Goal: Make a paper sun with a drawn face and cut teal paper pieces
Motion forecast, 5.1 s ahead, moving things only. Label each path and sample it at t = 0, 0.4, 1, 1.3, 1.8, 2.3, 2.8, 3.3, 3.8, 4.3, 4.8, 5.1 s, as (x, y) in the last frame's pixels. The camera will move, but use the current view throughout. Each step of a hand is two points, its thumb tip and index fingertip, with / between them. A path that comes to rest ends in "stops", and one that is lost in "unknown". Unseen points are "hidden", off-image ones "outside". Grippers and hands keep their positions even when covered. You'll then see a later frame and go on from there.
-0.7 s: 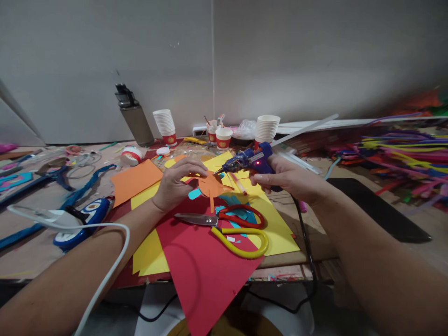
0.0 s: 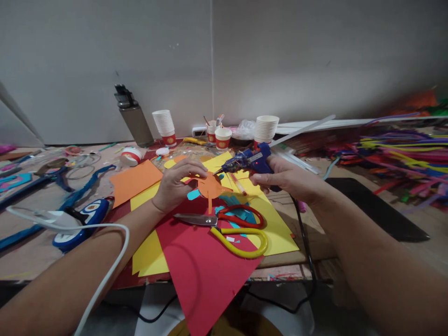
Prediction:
blue hot glue gun: (255, 161) (256, 161) (271, 167) (277, 169) stops
paper sun with cup-bottom center: (209, 186) (210, 188) (201, 169) (201, 167) (202, 169) (202, 170) (206, 180) (207, 184) (207, 186) (207, 190) stops
left hand: (197, 180)/(206, 177) (201, 181)/(207, 180) (199, 172)/(194, 162) (199, 169)/(193, 160) (203, 172)/(196, 163) (201, 174)/(196, 163) (205, 183)/(202, 172) (206, 186)/(203, 174) (206, 185)/(204, 177) (208, 188)/(205, 179) stops

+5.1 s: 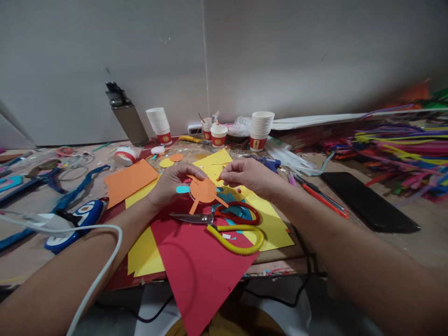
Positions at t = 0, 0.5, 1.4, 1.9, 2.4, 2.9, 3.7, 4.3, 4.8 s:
paper sun with cup-bottom center: (203, 190) (206, 194) (206, 196) (206, 196) (205, 170) (210, 169) (213, 172) (213, 172) (203, 166)
small orange paper strip: (220, 178) (216, 185) (214, 185) (214, 185) hidden hidden hidden hidden hidden
left hand: (202, 188)/(201, 180) (206, 193)/(205, 184) (208, 194)/(207, 185) (208, 193)/(207, 185) (203, 176)/(201, 169) (208, 171)/(206, 171) (211, 173)/(207, 171) (210, 171)/(208, 172) (199, 162)/(201, 172)
right hand: (219, 178)/(222, 181) (217, 183)/(220, 184) (213, 184)/(219, 186) (211, 184)/(218, 186) (226, 152)/(226, 163) (209, 170)/(217, 176) (212, 175)/(218, 182) (212, 174)/(219, 182) (229, 155)/(224, 166)

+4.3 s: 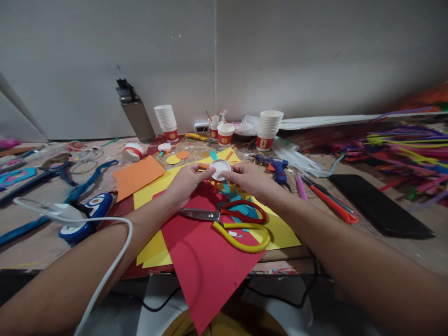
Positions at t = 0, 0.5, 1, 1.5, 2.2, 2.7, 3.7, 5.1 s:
paper sun with cup-bottom center: (221, 170) (206, 164) (214, 166) (206, 160) (211, 168) (216, 180) stops
pink pen: (301, 188) (301, 188) (301, 188) (301, 188) (301, 188) (301, 188) (301, 188) (261, 176)
left hand: (218, 169)/(216, 170) (208, 160)/(208, 170) (215, 166)/(213, 171) (204, 159)/(206, 165) (208, 162)/(204, 172) (214, 174)/(210, 178) (207, 168)/(206, 175) (221, 169)/(222, 177)
right hand: (220, 172)/(226, 180) (237, 154)/(232, 165) (221, 171)/(225, 178) (230, 170)/(233, 171) (239, 175)/(241, 173) (234, 173)/(233, 177) (267, 150)/(266, 153) (255, 165)/(258, 139)

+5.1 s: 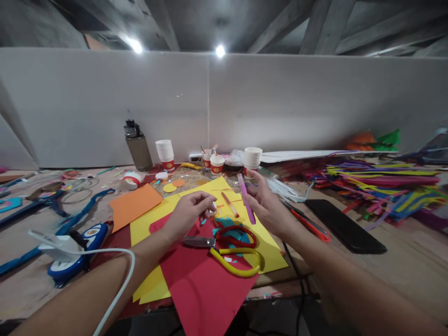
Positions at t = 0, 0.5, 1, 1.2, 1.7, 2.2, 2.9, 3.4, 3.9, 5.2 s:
paper sun with cup-bottom center: (209, 209) (209, 209) (209, 209) (209, 209) (209, 209) (209, 209) (209, 209) (209, 209) (209, 209) (207, 192)
pink pen: (247, 203) (229, 201) (233, 194) (235, 195) (239, 191) (278, 169) (243, 186) (243, 188) (241, 189) (250, 184)
clear pen cap: (240, 177) (204, 194) (211, 201) hidden hidden hidden hidden hidden (200, 224) (200, 228)
left hand: (215, 197)/(215, 204) (209, 192)/(208, 198) (208, 191)/(216, 200) (218, 202)/(217, 204) (221, 197)/(220, 198) (203, 184)/(201, 186) (222, 222)/(223, 223) (220, 223)/(220, 224) (205, 227)/(198, 226) (196, 193)/(192, 203)
right hand: (242, 193)/(243, 173) (226, 197)/(217, 194) (231, 189)/(225, 195) (230, 191)/(228, 198) (239, 185)/(233, 190) (274, 159)/(271, 169) (239, 181)/(239, 191) (238, 182)/(238, 195) (238, 182)/(237, 195) (240, 186)/(238, 189)

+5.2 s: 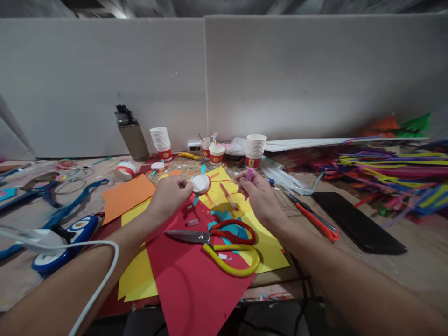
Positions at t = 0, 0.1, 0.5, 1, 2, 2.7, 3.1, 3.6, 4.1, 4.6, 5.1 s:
paper sun with cup-bottom center: (200, 184) (203, 184) (217, 187) (216, 196) (207, 190) (212, 193) (214, 194) stops
pink pen: (250, 175) (240, 182) (236, 188) (235, 193) (245, 186) (238, 199) stops
left hand: (190, 185)/(186, 195) (192, 184)/(188, 195) (206, 187)/(197, 199) (211, 195)/(211, 194) (202, 186)/(201, 192) (209, 189)/(210, 193) (211, 192)/(210, 195) (211, 194)/(210, 195) (211, 192)/(211, 191) (212, 193)/(211, 194) (213, 193)/(211, 195)
right hand: (239, 177)/(237, 181) (228, 184)/(230, 187) (221, 188)/(233, 200) (221, 195)/(236, 205) (233, 184)/(231, 182) (223, 198)/(225, 191) (223, 198)/(224, 192) (223, 198)/(224, 194) stops

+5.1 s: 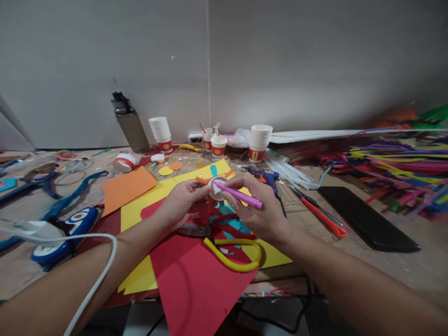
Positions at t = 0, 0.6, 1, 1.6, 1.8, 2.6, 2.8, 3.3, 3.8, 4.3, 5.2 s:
paper sun with cup-bottom center: (218, 189) (217, 189) (218, 189) (218, 189) (218, 189) (218, 189) (218, 188) (218, 187) (217, 187) (216, 185) (213, 181)
left hand: (215, 186)/(213, 188) (215, 187)/(213, 189) (213, 187)/(212, 191) (212, 187)/(212, 190) (213, 187)/(212, 191) (212, 188)/(211, 190) (213, 188)/(212, 189) (214, 187)/(212, 188) (213, 185)/(211, 187) (210, 184)/(211, 184) (206, 181)/(206, 180)
right hand: (225, 192)/(226, 190) (225, 194)/(226, 190) (225, 193)/(225, 190) (226, 195)/(225, 191) (225, 195)/(226, 192) (225, 199)/(227, 198) (224, 200)/(226, 199) (224, 201)/(226, 201) (225, 203)/(226, 201) (226, 203)/(226, 200) (228, 198)/(229, 198)

